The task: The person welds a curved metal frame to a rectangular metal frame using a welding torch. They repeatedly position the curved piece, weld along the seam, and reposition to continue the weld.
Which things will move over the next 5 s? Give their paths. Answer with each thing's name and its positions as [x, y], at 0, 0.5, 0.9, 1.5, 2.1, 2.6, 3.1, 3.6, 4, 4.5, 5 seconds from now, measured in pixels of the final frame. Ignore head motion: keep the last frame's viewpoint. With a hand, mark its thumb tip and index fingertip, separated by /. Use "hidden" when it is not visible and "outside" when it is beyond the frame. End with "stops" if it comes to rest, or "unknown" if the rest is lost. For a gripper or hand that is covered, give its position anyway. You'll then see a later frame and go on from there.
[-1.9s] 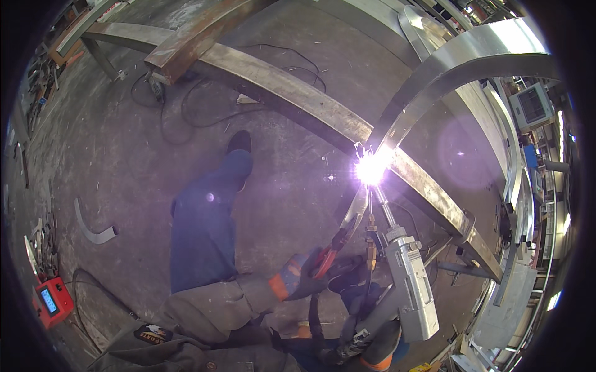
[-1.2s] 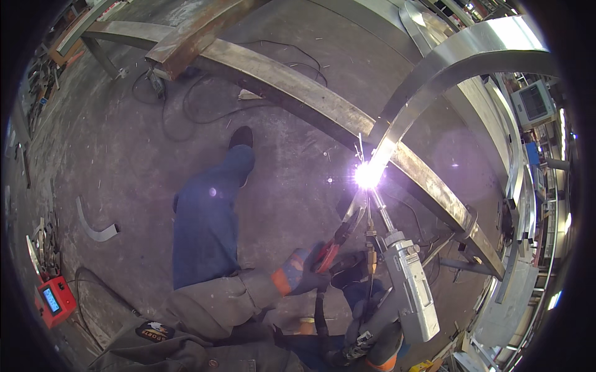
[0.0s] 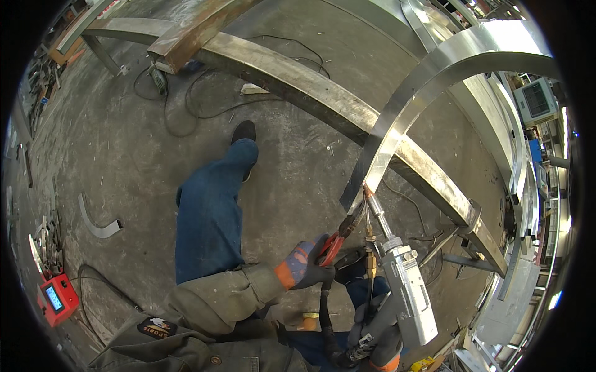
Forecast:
curved square metal tube: [433, 74] [434, 75] [434, 75] [432, 74] [429, 76] [428, 82] [426, 88] [424, 90] [425, 90] [427, 87] [410, 102]
red-handled pliers: [339, 238] [340, 240] [342, 239] [341, 239] [341, 239] [347, 239] [354, 241] [354, 241] [354, 242] [354, 239] [335, 267]
silver welding torch with hose: [406, 285] [411, 284] [408, 289] [403, 296] [398, 302] [399, 317] [391, 316] [389, 314] [387, 315] [456, 306] [472, 183]
left hand: [333, 272]/[328, 238] [334, 272]/[329, 246] [335, 270]/[330, 238] [334, 270]/[332, 244] [334, 270]/[329, 246] [342, 270]/[336, 244] [351, 274]/[343, 247] [350, 273]/[343, 251] [350, 271]/[344, 249] [349, 272]/[339, 243] [333, 302]/[327, 286]
right hand: [384, 329]/[364, 310] [395, 324]/[379, 304] [394, 327]/[378, 308] [390, 333]/[376, 313] [384, 336]/[372, 317] [373, 341]/[362, 323] [362, 346]/[353, 329] [360, 343]/[351, 328] [359, 345]/[350, 329] [404, 317]/[399, 303] [466, 173]/[465, 187]

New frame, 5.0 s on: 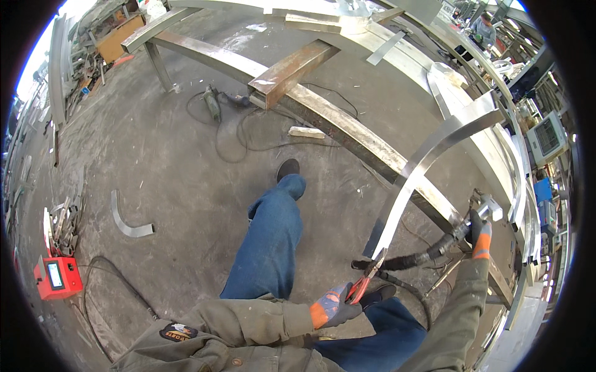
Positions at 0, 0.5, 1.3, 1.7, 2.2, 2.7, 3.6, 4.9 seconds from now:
curved square metal tube: [428, 152] [427, 175] [426, 172] [411, 172] [318, 297] [324, 306] [419, 291] [415, 249]
red-handled pliers: [365, 279] [357, 277] [357, 274] [358, 303] outside outside [344, 358] [338, 326]
left hand: [362, 308]/[357, 297] [354, 302]/[351, 288] outside outside [276, 227]/[312, 215] [277, 245]/[312, 246] [407, 282]/[414, 291] [400, 284]/[410, 256]
right hand: [472, 209]/[472, 221] [370, 300]/[366, 296] [343, 277]/[337, 281] [346, 309]/[348, 306] outside outside [347, 364]/[327, 369] [333, 334]/[325, 335]

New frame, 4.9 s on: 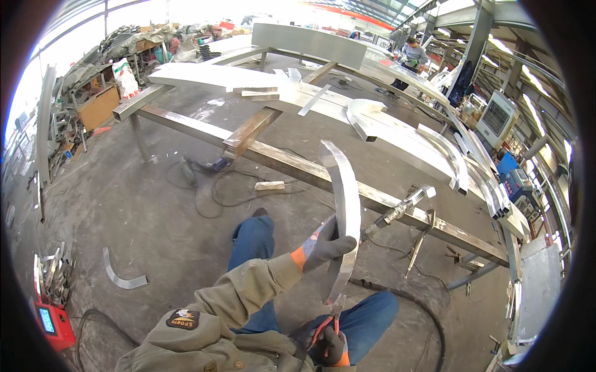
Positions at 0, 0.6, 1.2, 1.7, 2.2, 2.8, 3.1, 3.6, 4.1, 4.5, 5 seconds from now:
curved square metal tube: [347, 209] [333, 213] [326, 211] [329, 203] [433, 145] [447, 146] stops
curved square metal tube: [356, 113] [356, 113] [356, 113] [356, 113] [356, 113] [356, 113] [354, 112] [365, 129] [347, 175] [346, 180] [346, 181]
red-handled pliers: [331, 321] [338, 316] [341, 314] [332, 308] [428, 247] [455, 210] [465, 239] [352, 280] [323, 300] [326, 279] [326, 278]
left hand: [352, 242]/[356, 227] [344, 277]/[345, 255] [319, 192]/[317, 184] [309, 168]/[308, 172] [307, 222]/[310, 211] [319, 202]/[320, 195] [362, 135]/[356, 141] [330, 199]/[344, 209] [317, 241]/[335, 246] [319, 244]/[335, 255] [321, 244]/[336, 255]
right hand: [328, 329]/[322, 333] [332, 328]/[326, 320] [333, 327]/[338, 314] [326, 322]/[331, 316] [420, 258]/[414, 266] [452, 209]/[452, 211] [459, 240]/[456, 239] [340, 290]/[337, 281] [312, 313]/[313, 305] [316, 290]/[314, 289] [318, 290]/[319, 291]

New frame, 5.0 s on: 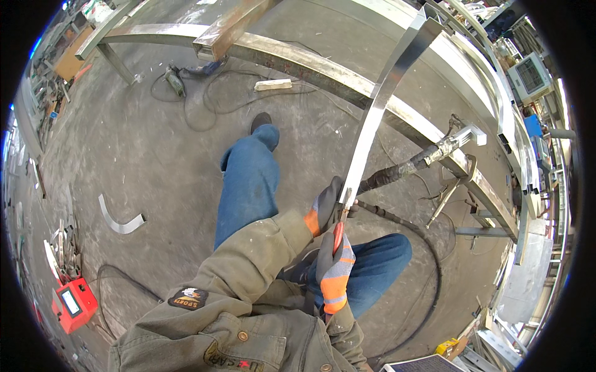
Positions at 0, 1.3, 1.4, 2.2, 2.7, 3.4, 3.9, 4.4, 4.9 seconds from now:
curved square metal tube: [382, 97] [336, 84] [331, 85] [396, 55] [411, 50] [407, 43] [413, 55] stops
red-handled pliers: [341, 223] [323, 223] [323, 223] [345, 189] [346, 175] [354, 179] [357, 186] [354, 189] [353, 189]
silver welding torch with hose: [453, 143] [453, 143] [453, 143] [453, 143] [453, 143] [460, 143] [434, 243] [423, 220] [426, 214]
left hand: [337, 174]/[354, 186] [328, 235]/[327, 240] [327, 234]/[325, 240] [345, 203]/[343, 201] [348, 193]/[345, 185] [353, 199]/[352, 189] [355, 205]/[354, 190] [351, 210]/[350, 191] [350, 207]/[350, 192]
right hand: [329, 238]/[330, 239] [310, 266]/[323, 246] [309, 267]/[322, 247] [384, 151]/[377, 150] [373, 110]/[365, 123] [445, 145]/[449, 151] [407, 275]/[393, 246] [407, 253]/[396, 228] [417, 252]/[378, 237]

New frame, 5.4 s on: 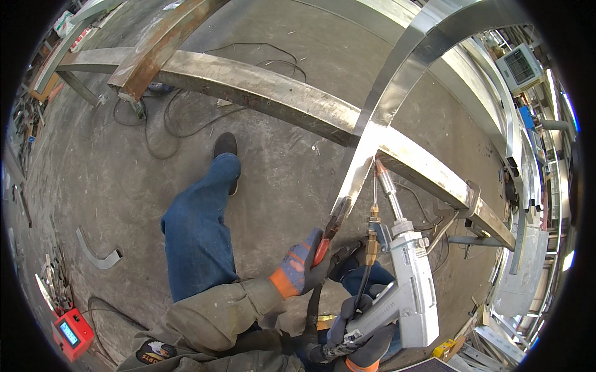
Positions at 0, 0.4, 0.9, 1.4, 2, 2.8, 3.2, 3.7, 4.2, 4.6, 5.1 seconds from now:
curved square metal tube: [408, 61] [407, 61] [408, 62] [408, 61] [408, 55] [430, 33] [423, 44] [421, 48] [421, 46] [419, 49] [416, 51]
red-handled pliers: [328, 237] [328, 237] [328, 237] [328, 235] [328, 233] [345, 206] [345, 209] stops
silver welding torch with hose: [413, 277] [413, 276] [412, 278] [405, 284] [398, 291] [412, 290] [413, 282] [414, 280] [418, 277] [414, 281] [407, 287]
left hand: [325, 259]/[323, 241] [325, 257]/[324, 240] [327, 256]/[324, 242] [328, 254]/[325, 242] [324, 259]/[324, 238] [333, 239]/[336, 204] [341, 241]/[336, 206] [336, 243]/[335, 204] [342, 241]/[337, 206] stops
right hand: [398, 324]/[354, 306] [399, 322]/[365, 292] [400, 324]/[365, 292] [394, 330]/[361, 298] [387, 333]/[357, 301] [386, 328]/[361, 292] [391, 324]/[361, 298] [390, 328]/[356, 299] [397, 329]/[380, 290] [394, 324]/[376, 290] [390, 331]/[353, 305]

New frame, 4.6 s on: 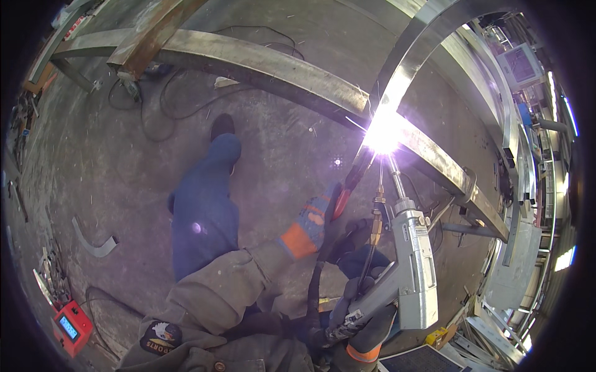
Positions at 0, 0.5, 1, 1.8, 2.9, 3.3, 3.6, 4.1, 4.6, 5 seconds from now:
silver welding torch with hose: [413, 260] [406, 266] [402, 272] [403, 290] [422, 241] [420, 243] [417, 247] [410, 254] [404, 261] [398, 267]
left hand: [334, 220]/[336, 188] [338, 220]/[338, 185] [331, 216]/[336, 185] [338, 219]/[336, 185] [352, 220]/[344, 188] [353, 221]/[344, 191] [353, 222]/[344, 189] [353, 220]/[347, 194] [353, 216]/[345, 193] [353, 215]/[346, 194]
right hand: [395, 303]/[376, 269] [391, 310]/[353, 284] [384, 314]/[354, 287] [383, 325]/[364, 290] [402, 292]/[367, 261] [402, 293]/[354, 274] [403, 294]/[354, 277] [398, 301]/[356, 272] [385, 305]/[349, 275] [389, 308]/[367, 269]

